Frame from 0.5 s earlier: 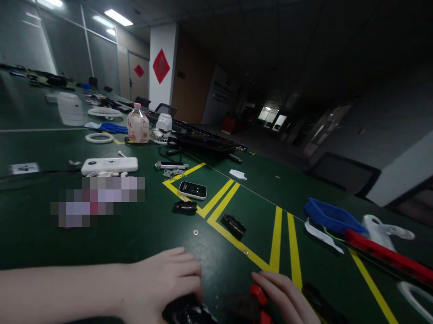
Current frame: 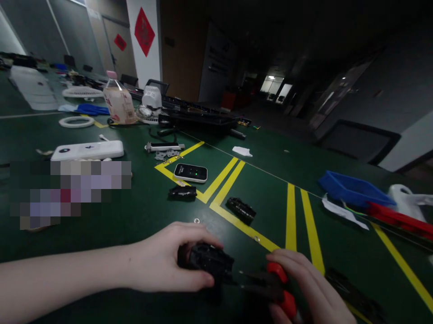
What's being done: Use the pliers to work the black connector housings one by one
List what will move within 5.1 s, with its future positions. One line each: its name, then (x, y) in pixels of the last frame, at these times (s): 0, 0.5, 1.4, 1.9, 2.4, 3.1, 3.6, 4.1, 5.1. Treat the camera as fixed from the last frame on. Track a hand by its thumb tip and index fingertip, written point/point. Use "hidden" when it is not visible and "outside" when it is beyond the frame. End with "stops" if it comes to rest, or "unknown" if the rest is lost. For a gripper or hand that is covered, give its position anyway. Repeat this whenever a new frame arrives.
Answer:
red-handled needle-nose pliers: hidden hidden (252, 294) (248, 291) (252, 299) (253, 304) (254, 302) (251, 304) (244, 309)
black connector housing: (206, 261) (198, 283) (203, 282) (201, 281) (200, 306) (195, 312) (198, 313) (199, 316) outside
left hand: (211, 288)/(224, 254) (202, 313)/(225, 273) (204, 315)/(224, 275) (206, 320)/(227, 269) outside/(219, 304) outside/(214, 317) outside/(217, 310) outside/(217, 309) outside/(203, 318)

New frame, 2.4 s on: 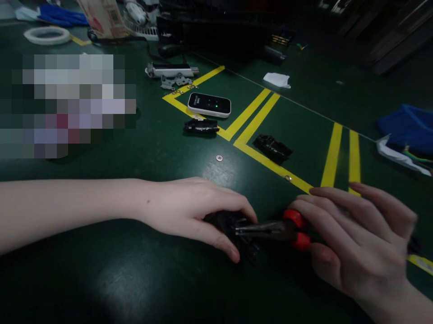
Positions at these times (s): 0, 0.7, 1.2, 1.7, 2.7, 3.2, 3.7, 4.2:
red-handled needle-nose pliers: (292, 230) (292, 235) (292, 233) (288, 234) (280, 237) (293, 222) (291, 218) (302, 217)
black connector housing: (234, 231) (229, 235) (232, 236) (232, 238) (226, 245) (242, 215) (240, 212) (250, 211)
left hand: (236, 265)/(254, 232) (235, 275)/(249, 240) (236, 268)/(251, 235) (235, 268)/(250, 235) (224, 294)/(237, 240) (242, 261)/(261, 183) (253, 256)/(255, 169) (241, 257)/(268, 165)
right hand: (306, 243)/(290, 204) (308, 243)/(291, 209) (306, 236)/(291, 207) (301, 240)/(290, 211) (265, 256)/(278, 214) (275, 229)/(289, 207) (275, 227)/(289, 205) (282, 226)/(300, 206)

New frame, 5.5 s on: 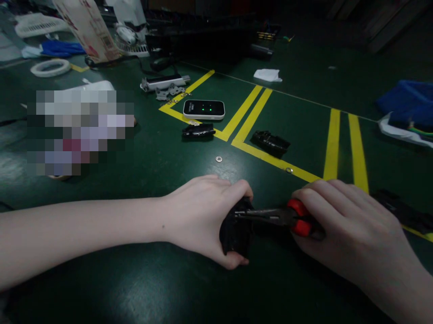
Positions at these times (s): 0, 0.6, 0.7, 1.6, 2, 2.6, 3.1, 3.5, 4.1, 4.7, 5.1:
red-handled needle-nose pliers: (292, 217) (295, 223) (294, 223) (302, 222) (304, 223) (304, 222) (305, 222) (306, 223) (305, 222) (305, 223) (308, 226)
left hand: (244, 260)/(246, 206) (252, 279)/(240, 210) (251, 278)/(241, 210) (252, 279)/(241, 210) (252, 280)/(241, 209) (251, 282)/(241, 210) (251, 281)/(241, 210) (251, 280)/(242, 210) (249, 281)/(242, 209) (249, 276)/(241, 209) (245, 273)/(241, 209)
right hand: (300, 206)/(297, 206) (305, 218)/(300, 217) (306, 217)/(301, 216) (304, 216)/(303, 210) (308, 218)/(307, 215) (303, 214)/(304, 210) (302, 215)/(307, 212) (304, 215)/(308, 213) (304, 217)/(307, 213) (305, 216)/(307, 215) (308, 220)/(311, 217)

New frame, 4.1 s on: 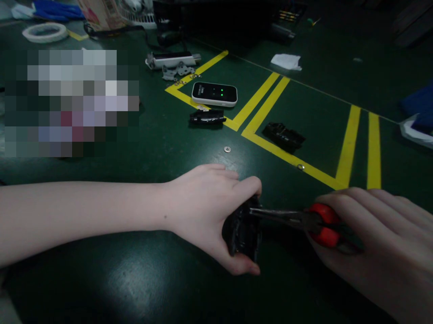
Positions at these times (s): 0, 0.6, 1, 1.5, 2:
left hand: (253, 276)/(249, 204) (253, 271)/(249, 203) (248, 267)/(249, 203) (244, 270)/(248, 206) (245, 271)/(249, 205)
right hand: (316, 217)/(319, 213) (316, 216)/(319, 215) (319, 220)/(322, 217) (307, 223)/(312, 209) (326, 240)/(316, 203)

